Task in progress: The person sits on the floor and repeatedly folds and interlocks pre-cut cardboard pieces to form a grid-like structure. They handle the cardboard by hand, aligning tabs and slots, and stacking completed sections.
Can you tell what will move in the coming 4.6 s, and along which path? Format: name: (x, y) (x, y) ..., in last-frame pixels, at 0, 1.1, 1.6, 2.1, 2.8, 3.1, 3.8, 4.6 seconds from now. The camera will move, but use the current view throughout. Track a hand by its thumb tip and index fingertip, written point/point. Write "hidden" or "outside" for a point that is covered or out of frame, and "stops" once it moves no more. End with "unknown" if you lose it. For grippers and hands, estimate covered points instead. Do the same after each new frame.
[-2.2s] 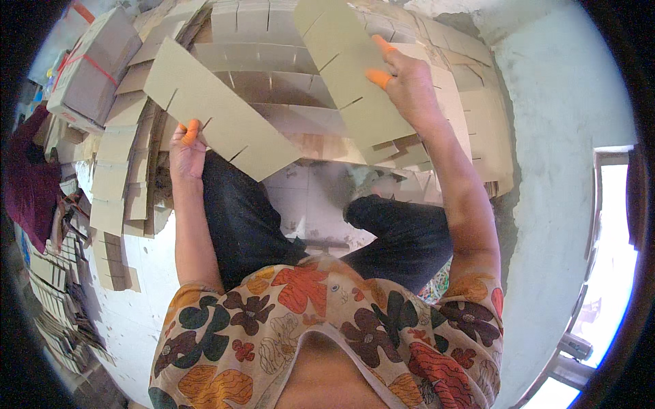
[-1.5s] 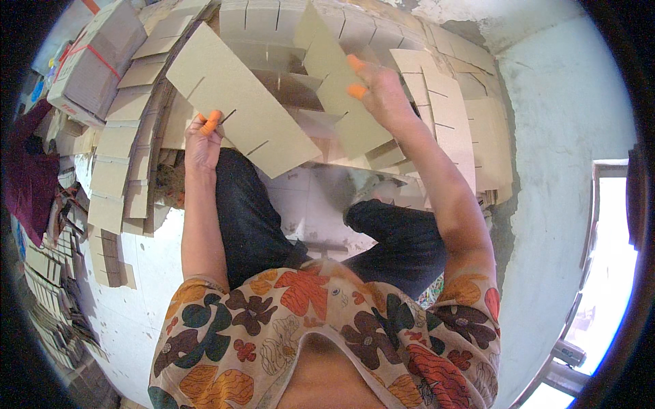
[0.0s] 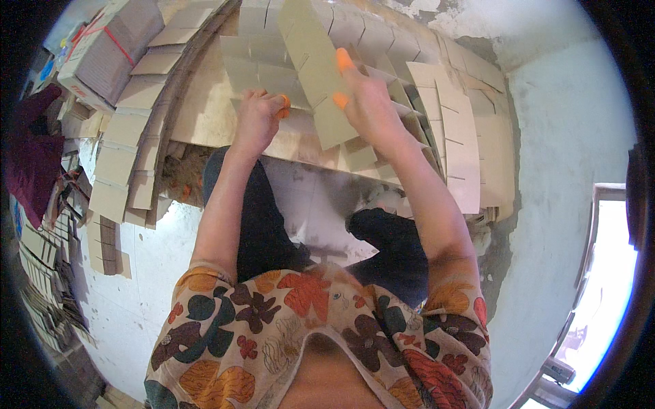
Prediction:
cardboard divider grid: (333, 107) (333, 107) (333, 107) (333, 107) (333, 107) (333, 107) (333, 107) (381, 104)
short slotted cardboard piece: (317, 72) (305, 105) (305, 105) hidden hidden hidden hidden hidden
short slotted cardboard piece: (457, 138) (461, 147) (482, 128) (289, 68) (266, 71) (264, 79) (266, 86) hidden
small bunch of short slotted cardboard pieces: (442, 128) (442, 128) (442, 128) (442, 128) (442, 128) (442, 128) (442, 128) (490, 144)
left hand: (284, 113)/(283, 107) (282, 111)/(285, 101) (279, 114)/(277, 99) (255, 108)/(254, 99) (257, 107)/(256, 99) (260, 106)/(260, 97) (260, 108)/(261, 86) (297, 80)/(326, 36)
right hand: (341, 100)/(340, 62) (464, 154)/(476, 149) (508, 121)/(510, 117) (297, 39)/(310, 26) (272, 41)/(278, 27) (267, 58)/(271, 48) (276, 100)/(281, 88) (502, 158)/(504, 163)

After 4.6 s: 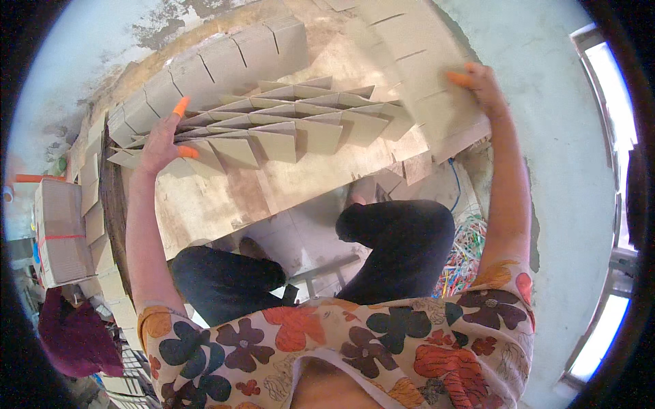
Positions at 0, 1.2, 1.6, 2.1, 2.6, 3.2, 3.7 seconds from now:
cardboard divider grid: (268, 125) (112, 241) (101, 208) stops
short slotted cardboard piece: hidden (349, 37) (327, 25) (330, 36) (332, 36) (331, 39) (323, 42)
long slotted cardboard strip: hidden hidden hidden (202, 89) (201, 88) (201, 99) (221, 112)
left hand: (192, 157)/(185, 100) (117, 238)/(111, 245) (214, 89)/(202, 74) (250, 51)/(252, 41) (251, 45)/(250, 42) (263, 62)/(265, 55) (274, 75)/(287, 69)
right hand: (451, 77)/(458, 79) (396, 56)/(395, 38) (366, 47)/(377, 18) (353, 49)/(363, 25) (353, 46)/(363, 20) (354, 49)/(359, 27) (344, 48)/(352, 21)

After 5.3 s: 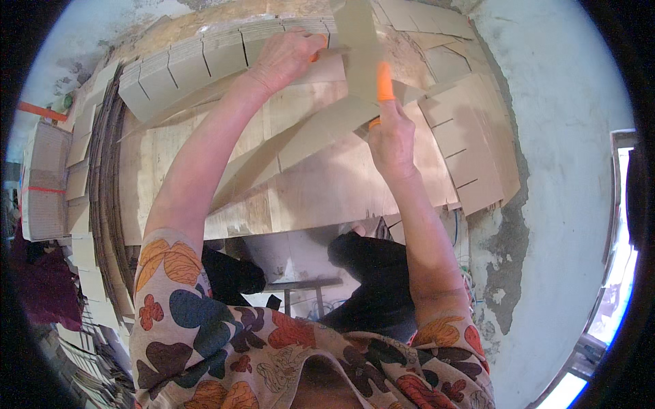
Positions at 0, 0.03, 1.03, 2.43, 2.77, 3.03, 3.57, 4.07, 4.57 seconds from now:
short slotted cardboard piece: (363, 61) (363, 62) (353, 68) (364, 104) (361, 127) (364, 146) (378, 162) stops
long slotted cardboard strip: (302, 143) (302, 143) (302, 153) (300, 203) (294, 222) (301, 218) (307, 197) stops
long slotted cardboard strip: (230, 90) (231, 90) (261, 123) (277, 165) (273, 164) (272, 161) (248, 141) stops
long slotted cardboard strip: (225, 59) (225, 59) (225, 69) (226, 90) (239, 112) (234, 113) (229, 109) stops
left hand: (312, 53)/(315, 50) (315, 53)/(317, 50) (291, 37)/(298, 29) (320, 64)/(314, 54) (318, 103)/(313, 90) (296, 121)/(280, 90) (246, 205)/(241, 195) stops
right hand: (372, 119)/(383, 74) (372, 120)/(380, 75) (371, 136)/(379, 93) (385, 168)/(386, 130) (396, 178)/(387, 151) (401, 181)/(397, 161) (471, 176)/(502, 159) (471, 178)/(498, 155) (482, 174)/(503, 152)

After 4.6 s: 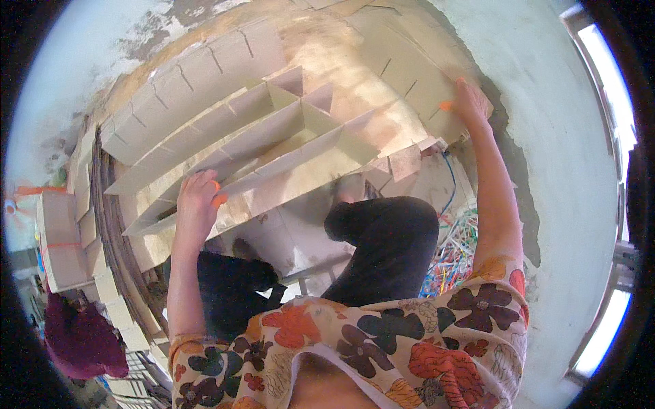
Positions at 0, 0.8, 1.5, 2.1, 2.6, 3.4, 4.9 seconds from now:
long slotted cardboard strip: (266, 176) (232, 204) (221, 210) (207, 223) (207, 223) (207, 223) (222, 206)
stack of short slotted cardboard pieces: (422, 74) (336, 103) (338, 108) (347, 181) stops
short slotted cardboard piece: hidden (358, 88) (359, 87) (368, 62) (318, 89) (176, 191) (170, 198)
short slotted cardboard piece: hidden hidden hidden hidden (319, 96) (282, 108) (281, 108)
left hand: (222, 200)/(214, 192) (235, 195)/(225, 189) (236, 193)/(227, 186) (248, 182)/(236, 168) (255, 159)/(248, 144) (137, 216)/(133, 214) (265, 167)/(265, 167)
right hand: (446, 107)/(459, 79) (415, 93)/(409, 86) (410, 92)/(398, 97) (412, 80)/(409, 63) (356, 87)/(359, 78) (325, 101)/(314, 67) (317, 106)/(317, 88)

